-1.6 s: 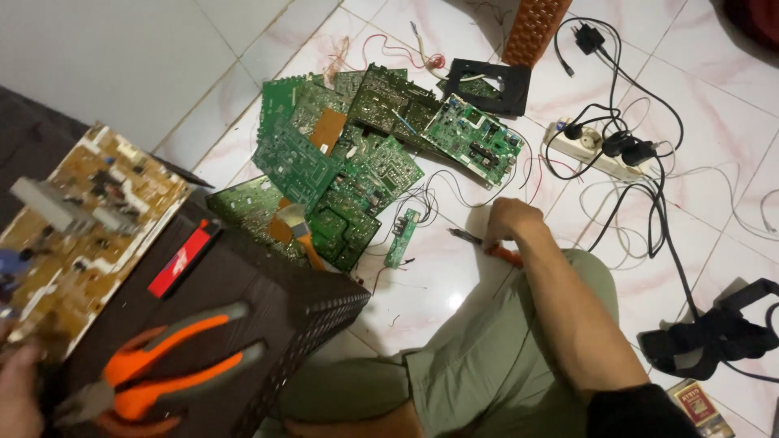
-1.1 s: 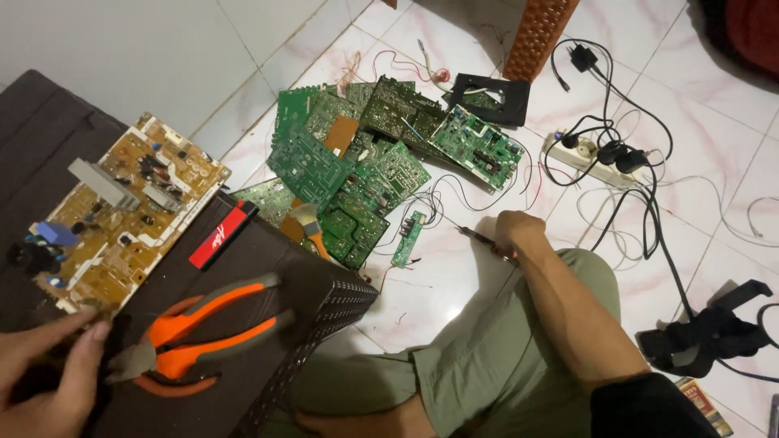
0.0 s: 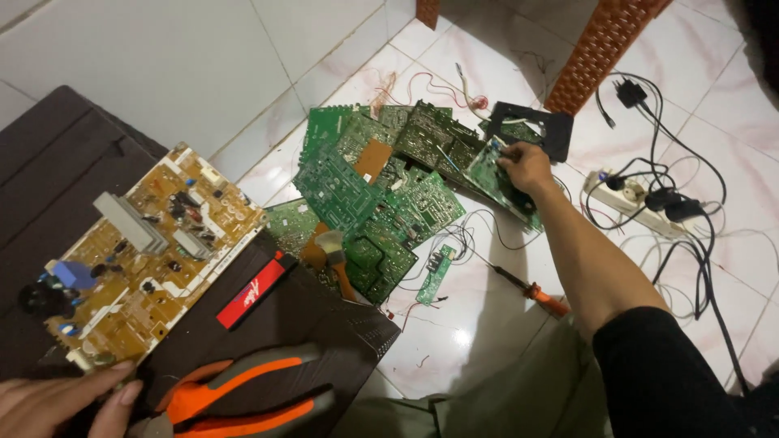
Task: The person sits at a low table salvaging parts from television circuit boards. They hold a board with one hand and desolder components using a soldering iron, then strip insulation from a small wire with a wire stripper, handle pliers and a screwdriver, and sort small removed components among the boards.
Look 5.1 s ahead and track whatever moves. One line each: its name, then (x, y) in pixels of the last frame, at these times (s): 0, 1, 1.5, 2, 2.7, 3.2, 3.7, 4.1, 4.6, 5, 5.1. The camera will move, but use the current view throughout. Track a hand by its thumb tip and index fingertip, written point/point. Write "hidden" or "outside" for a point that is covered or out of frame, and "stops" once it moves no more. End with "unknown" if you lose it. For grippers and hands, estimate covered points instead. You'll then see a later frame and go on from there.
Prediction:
green TV mainboard with RCA sockets: (497, 178) (471, 133) hidden outside outside outside outside outside outside outside outside
small red-handled side cutters: (195, 375) (195, 375) (195, 375) (195, 375) (188, 409) (182, 431) outside outside outside (20, 228) outside
left hand: (130, 395)/(119, 372) (37, 417)/(21, 392) outside outside outside outside outside outside outside outside outside
right hand: (500, 163)/(505, 157) (501, 109)/(506, 93) unknown

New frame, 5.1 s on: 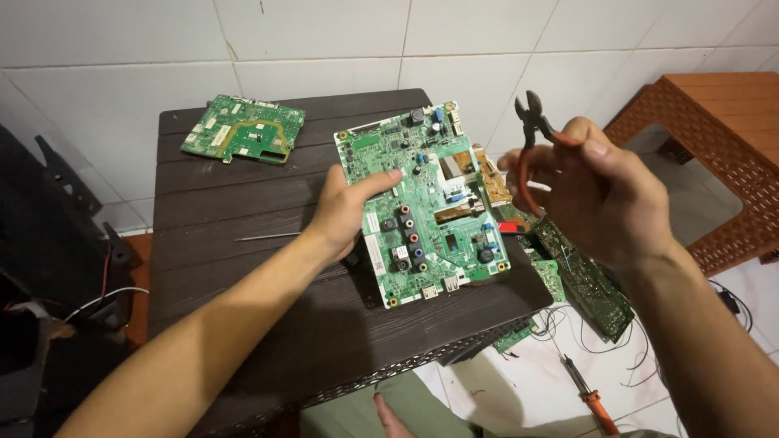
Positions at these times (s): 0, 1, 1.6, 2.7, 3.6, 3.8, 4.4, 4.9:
green TV mainboard with RCA sockets: (424, 203) (428, 224) (433, 229) (431, 218) (435, 220) (416, 195) (383, 137) (421, 162)
small red-handled side cutters: (537, 134) (486, 171) (488, 173) (469, 176) (464, 177) (471, 172) (543, 237) (661, 282)
left hand: (395, 176)/(366, 172) (408, 193)/(380, 197) (415, 198)/(380, 209) (417, 194)/(391, 223) (428, 199)/(402, 230) (402, 183)/(384, 203) (386, 149)/(379, 150) (414, 179)/(398, 155)
right hand: (584, 147)/(562, 154) (491, 184)/(511, 169) (485, 180)/(515, 164) (475, 187)/(486, 170) (465, 187)/(485, 187) (475, 184)/(489, 174) (532, 257)/(541, 239) (624, 289)/(605, 275)

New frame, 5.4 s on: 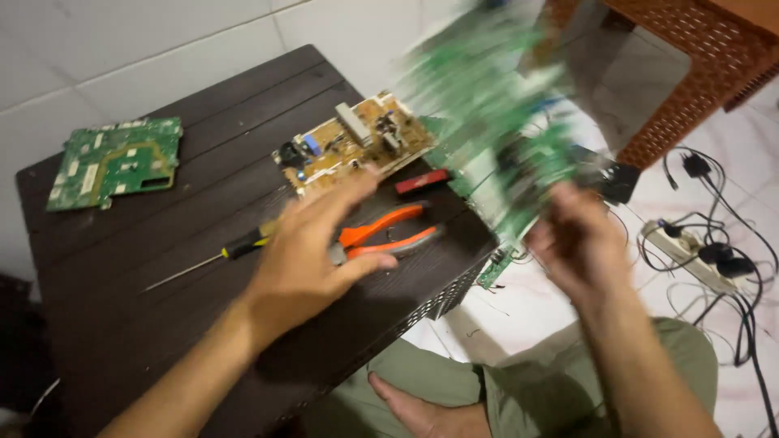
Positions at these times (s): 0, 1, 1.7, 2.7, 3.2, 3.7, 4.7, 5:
green TV mainboard with RCA sockets: (499, 109) (487, 169) stops
small red-handled side cutters: (548, 225) (486, 294) (462, 332) stops
orange and grey combination pliers: (369, 240) (359, 277) (345, 291) stops
small component with thin wire leads: hidden hidden hidden (265, 186) (264, 178) (277, 172) (282, 181) (282, 179)
left hand: (387, 260)/(376, 191) (361, 303)/(354, 264) (339, 272)/(325, 239) (257, 189)/(257, 168) (248, 179)/(255, 164) (269, 189)/(270, 172) (273, 191)/(276, 177) (274, 193)/(276, 178)
right hand: (562, 185)/(554, 198) (478, 319)/(487, 303) (407, 226)/(389, 218) (273, 199)/(259, 169) (279, 203)/(284, 204) (277, 156)/(271, 152) (282, 167)/(285, 180) (282, 168)/(284, 177)

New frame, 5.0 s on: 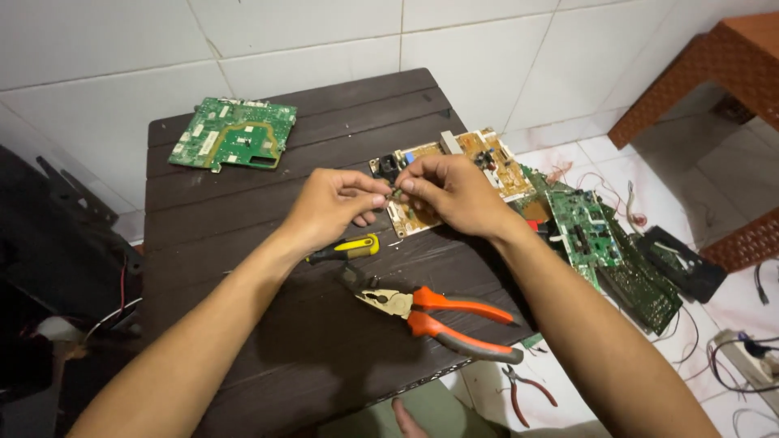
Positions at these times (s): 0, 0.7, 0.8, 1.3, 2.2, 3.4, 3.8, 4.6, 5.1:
left hand: (380, 203)/(384, 190) (372, 191)/(377, 177) (371, 187)/(375, 173) (374, 182)/(374, 169) (377, 183)/(378, 169) (378, 181)/(378, 169) (378, 181)/(380, 170) (378, 185)/(380, 172) (380, 188)/(383, 176)
right hand: (403, 185)/(401, 193) (402, 179)/(408, 145) (398, 187)/(409, 157) (392, 198)/(404, 172) (395, 190)/(394, 176) (395, 195)/(391, 175) (395, 194)/(390, 175) (405, 182)/(402, 169) (401, 185)/(397, 165)

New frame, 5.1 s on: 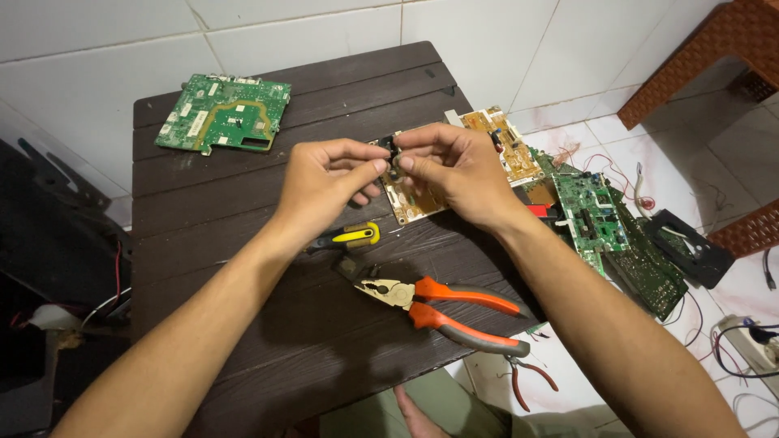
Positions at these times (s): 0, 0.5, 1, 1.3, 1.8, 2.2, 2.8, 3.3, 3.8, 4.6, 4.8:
left hand: (380, 167)/(382, 154) (381, 169)/(383, 155) (382, 169)/(383, 157) (382, 170)/(383, 156) (381, 167)/(382, 152) (381, 169)/(383, 153) (383, 171)/(383, 162) (374, 161)/(374, 155) (374, 165)/(375, 157) (371, 153)/(377, 146) (371, 150)/(377, 144)
right hand: (402, 164)/(398, 141) (402, 166)/(398, 142) (403, 164)/(400, 135) (403, 163)/(400, 131) (408, 166)/(395, 142) (410, 171)/(395, 156) (407, 178)/(404, 156) (414, 160)/(405, 144) (405, 170)/(397, 155) (404, 163)/(401, 152) (405, 161)/(405, 151)

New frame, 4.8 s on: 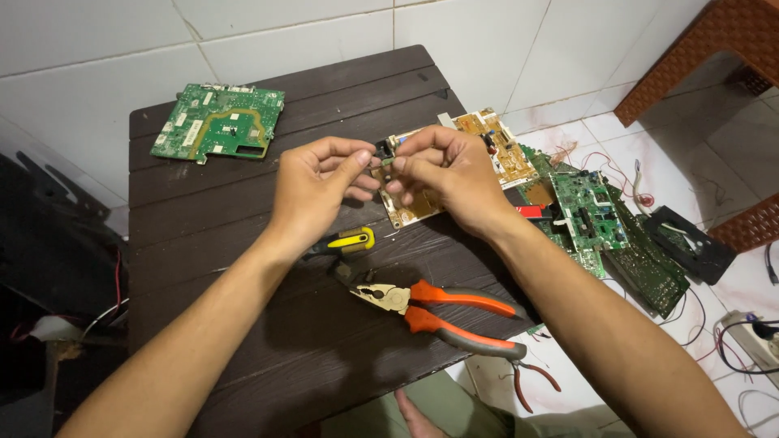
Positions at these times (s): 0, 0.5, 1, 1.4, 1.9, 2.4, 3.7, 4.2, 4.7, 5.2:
right hand: (398, 164)/(398, 154) (399, 165)/(400, 156) (402, 167)/(397, 159) (389, 177)/(388, 163) (387, 178)/(387, 166) (387, 179)/(384, 166) (415, 153)/(402, 150) (400, 167)/(394, 158) stops

